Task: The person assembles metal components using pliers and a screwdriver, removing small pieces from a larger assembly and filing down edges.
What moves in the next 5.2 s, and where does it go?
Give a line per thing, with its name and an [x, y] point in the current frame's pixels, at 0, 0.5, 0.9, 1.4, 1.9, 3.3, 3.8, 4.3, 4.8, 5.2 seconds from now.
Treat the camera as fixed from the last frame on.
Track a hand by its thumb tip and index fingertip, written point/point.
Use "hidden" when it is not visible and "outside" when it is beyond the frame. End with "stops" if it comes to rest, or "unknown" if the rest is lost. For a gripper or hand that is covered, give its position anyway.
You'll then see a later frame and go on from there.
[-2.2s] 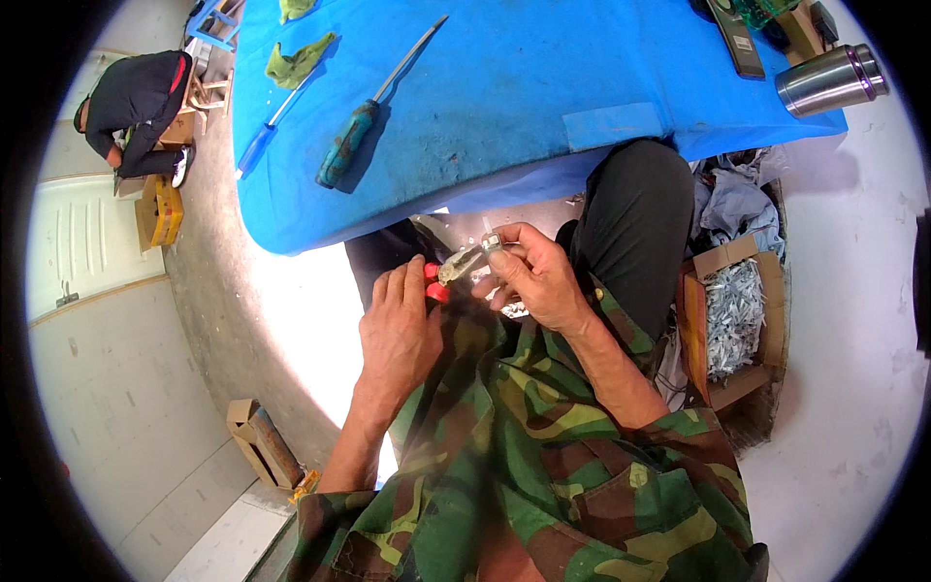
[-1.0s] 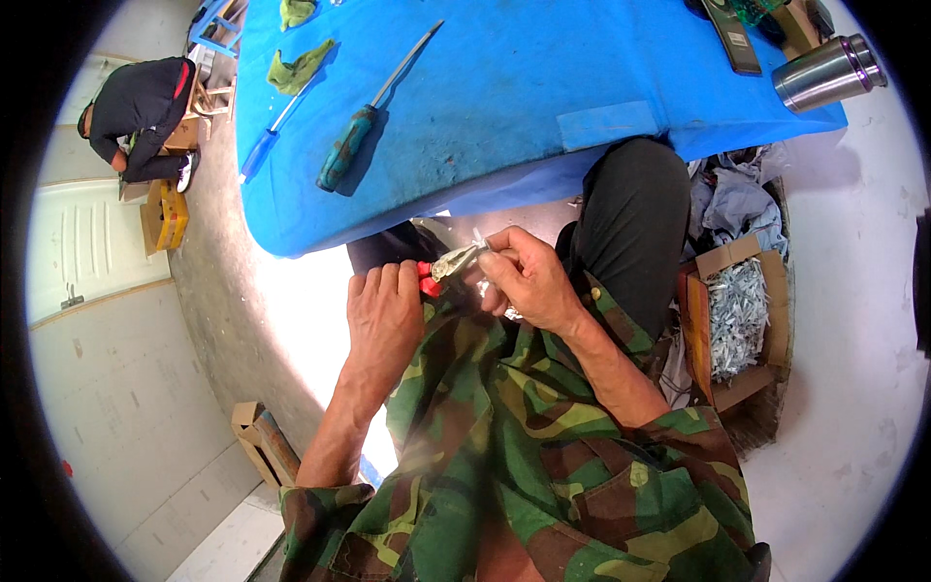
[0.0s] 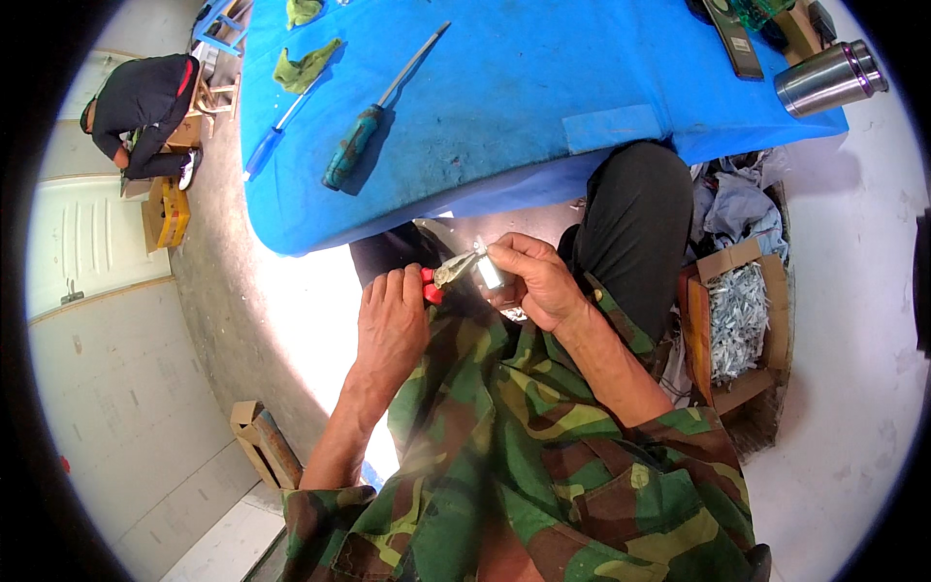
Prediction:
red-handled pliers: [435, 281] [434, 279] [440, 283] [424, 289] [445, 289] [456, 287] [441, 294] [432, 303] [442, 298] [448, 296]
small silver metal component: [490, 272] [487, 272] [485, 249] [504, 259] [499, 263] [488, 253] [483, 258] [472, 272] [468, 259] [465, 257]
left hand: [418, 307]/[416, 267] [411, 307]/[416, 270] [431, 310]/[424, 286] [438, 309]/[429, 292] [453, 309]/[437, 272] [475, 316]/[455, 293] [452, 310]/[440, 302] [441, 322]/[427, 311] [451, 313]/[437, 313] [463, 312]/[452, 308]
right hand: [494, 245]/[488, 262] [491, 247]/[485, 263] [485, 249]/[488, 244] [513, 238]/[491, 233] [505, 245]/[488, 243] [490, 248]/[485, 245] [483, 262]/[471, 246] [473, 285]/[469, 262] [476, 271]/[476, 251] [475, 268]/[477, 252]

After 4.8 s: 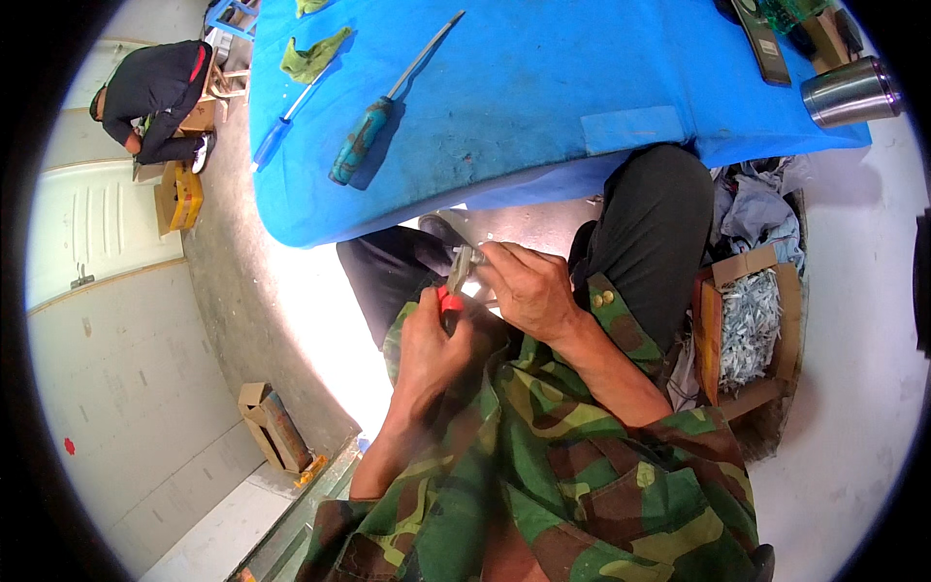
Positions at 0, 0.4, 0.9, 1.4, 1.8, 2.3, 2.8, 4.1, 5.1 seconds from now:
red-handled pliers: [451, 294] [457, 293] [438, 308] [432, 322] [450, 330] [439, 311] [455, 309] [446, 306] [344, 278]
small silver metal component: [479, 258] [476, 254] [480, 276] [473, 289] [441, 309] [492, 266] [494, 267] [506, 255] [506, 183]
left hand: [460, 311]/[445, 310] [472, 309]/[462, 305] [449, 325]/[437, 313] [440, 341]/[432, 322] [461, 339]/[456, 328] [458, 333]/[454, 322] [463, 330]/[449, 285] [454, 326]/[457, 308] [373, 284]/[377, 260]
right hand: [487, 270]/[487, 250] [486, 266]/[488, 250] [476, 284]/[468, 282] [472, 307]/[486, 293] [454, 319]/[466, 305] [479, 278]/[486, 263] [477, 281]/[482, 261] [498, 266]/[487, 255] [521, 172]/[495, 164]

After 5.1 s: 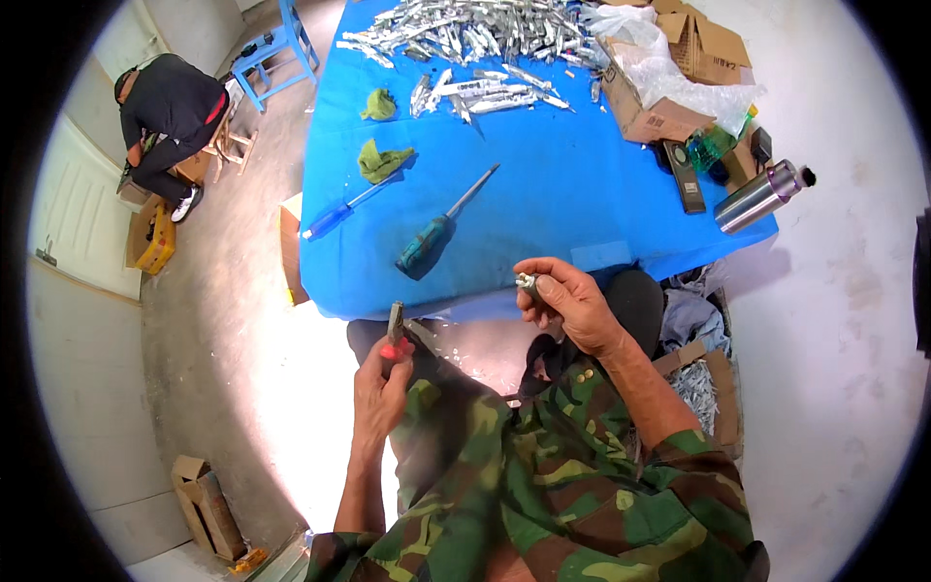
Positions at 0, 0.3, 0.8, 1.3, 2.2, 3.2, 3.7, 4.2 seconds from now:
red-handled pliers: [391, 345] [354, 304] [368, 240] [367, 234] [368, 239] [379, 226] stops
small silver metal component: [529, 285] [601, 273] [528, 241] [484, 240] [484, 236] [480, 236] [482, 236] hidden
teal-handled screwdriver: [447, 220] [447, 220] [447, 220] [447, 220] [447, 220] [443, 222] [383, 220] [410, 225]
left hand: [407, 357]/[406, 340] [366, 323]/[357, 303] [373, 275]/[354, 248] [384, 279]/[354, 252] [370, 274]/[350, 252] [431, 267]/[411, 237] [352, 250]/[338, 233] [377, 246]/[362, 231]
right hand: [543, 278]/[521, 274] [610, 261]/[587, 264] [522, 246]/[518, 235] [485, 244]/[482, 228] stops

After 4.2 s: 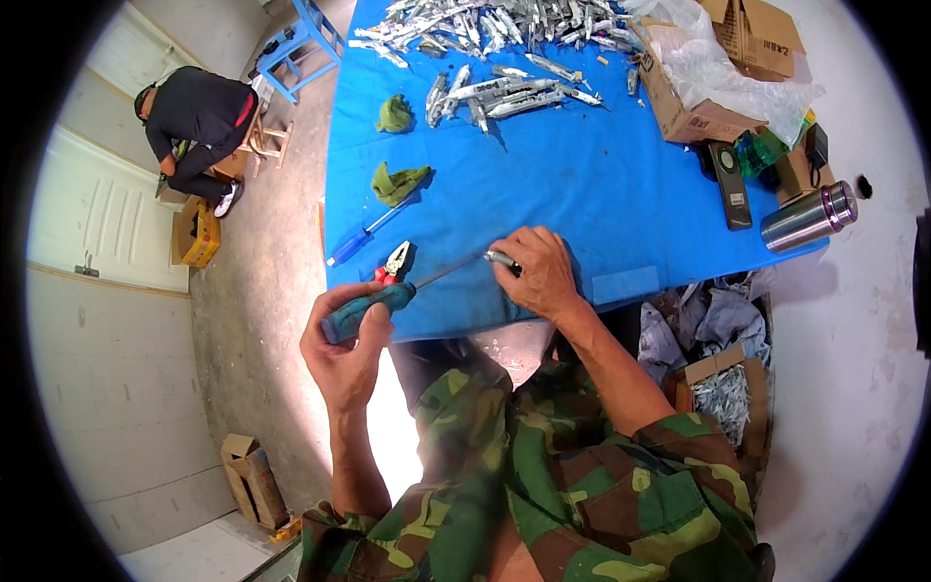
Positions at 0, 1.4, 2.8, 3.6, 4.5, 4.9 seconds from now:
red-handled pliers: [388, 272] hidden [373, 270] [397, 227] [343, 239] [351, 236]
teal-handled screwdriver: [407, 291] [433, 234] [464, 208] [452, 222] [465, 207] [463, 211]
left hand: [381, 304]/[368, 286] [447, 223]/[422, 215] [377, 289]/[364, 281] [395, 277]/[361, 222] [352, 280]/[325, 238] [357, 280]/[329, 237]

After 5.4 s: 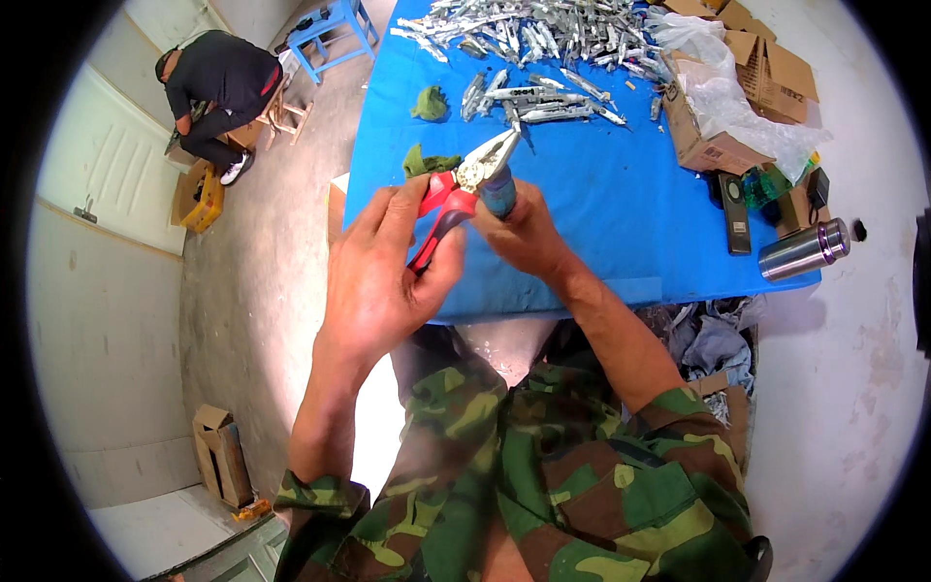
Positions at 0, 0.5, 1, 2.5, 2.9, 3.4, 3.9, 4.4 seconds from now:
red-handled pliers: [452, 194] [460, 215] [396, 223] [418, 255] [418, 256] [412, 259] [467, 339] [479, 355]
small silver metal component: hidden hidden [527, 252] [522, 249] [528, 254] [525, 281] [539, 308] [529, 320]
teal-handled screwdriver: [499, 201] [489, 208] [577, 179] [415, 218] stops
left hand: [448, 235]/[425, 182] [380, 223]/[357, 146] [402, 249]/[390, 225] [394, 245]/[385, 228] [412, 279]/[393, 253] [416, 292]/[390, 273] [464, 366]/[482, 348] [486, 383]/[492, 357]
right hand: [462, 204]/[460, 196] [466, 205]/[464, 199] [547, 156]/[542, 151] [528, 261]/[529, 236] [532, 262]/[528, 248] [523, 293]/[511, 267] [527, 316]/[530, 287] [525, 321]/[526, 298]

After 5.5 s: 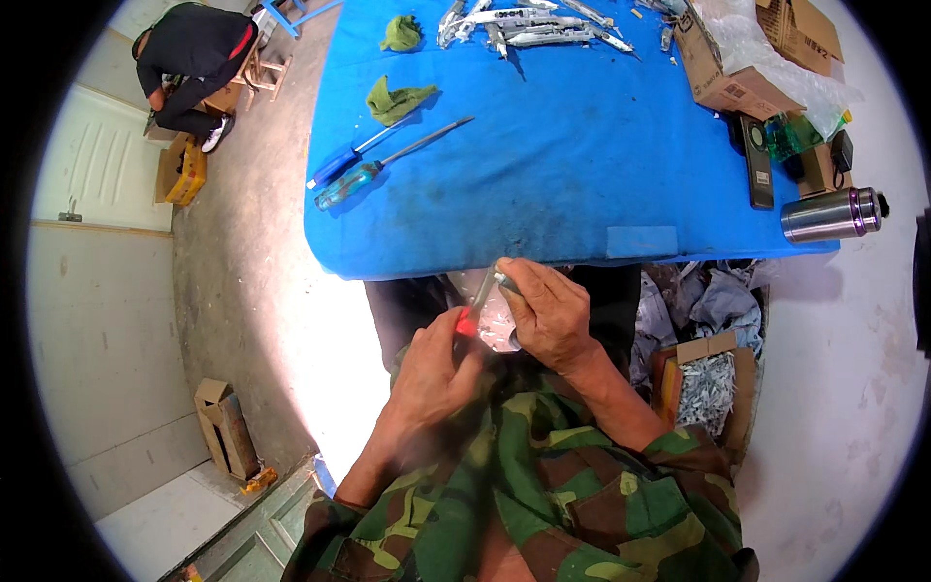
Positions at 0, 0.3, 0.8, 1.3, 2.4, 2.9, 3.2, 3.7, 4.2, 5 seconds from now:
red-handled pliers: [470, 317] [467, 329] [467, 324] [451, 325] [446, 333] [471, 311] [445, 305] [491, 291] [490, 295] [472, 298]
small silver metal component: [508, 282] [497, 291] [503, 282] [512, 272] [516, 289] [529, 279] [540, 278] [540, 275] [546, 276] [547, 284]
left hand: [471, 351]/[464, 313] [474, 356]/[473, 330] [466, 344]/[465, 322] [457, 347]/[452, 320] [453, 332]/[450, 301] [465, 332]/[452, 296] [458, 325]/[440, 280] [484, 317]/[472, 271] [483, 315]/[471, 269] [463, 316]/[456, 270]
right hand: [507, 287]/[508, 260] [498, 294]/[497, 269] [494, 295]/[497, 271] [521, 273]/[503, 260] [516, 293]/[510, 281] [530, 283]/[529, 279] [540, 281]/[539, 279] [538, 280]/[536, 278] [544, 277]/[542, 278] [546, 289]/[543, 286]

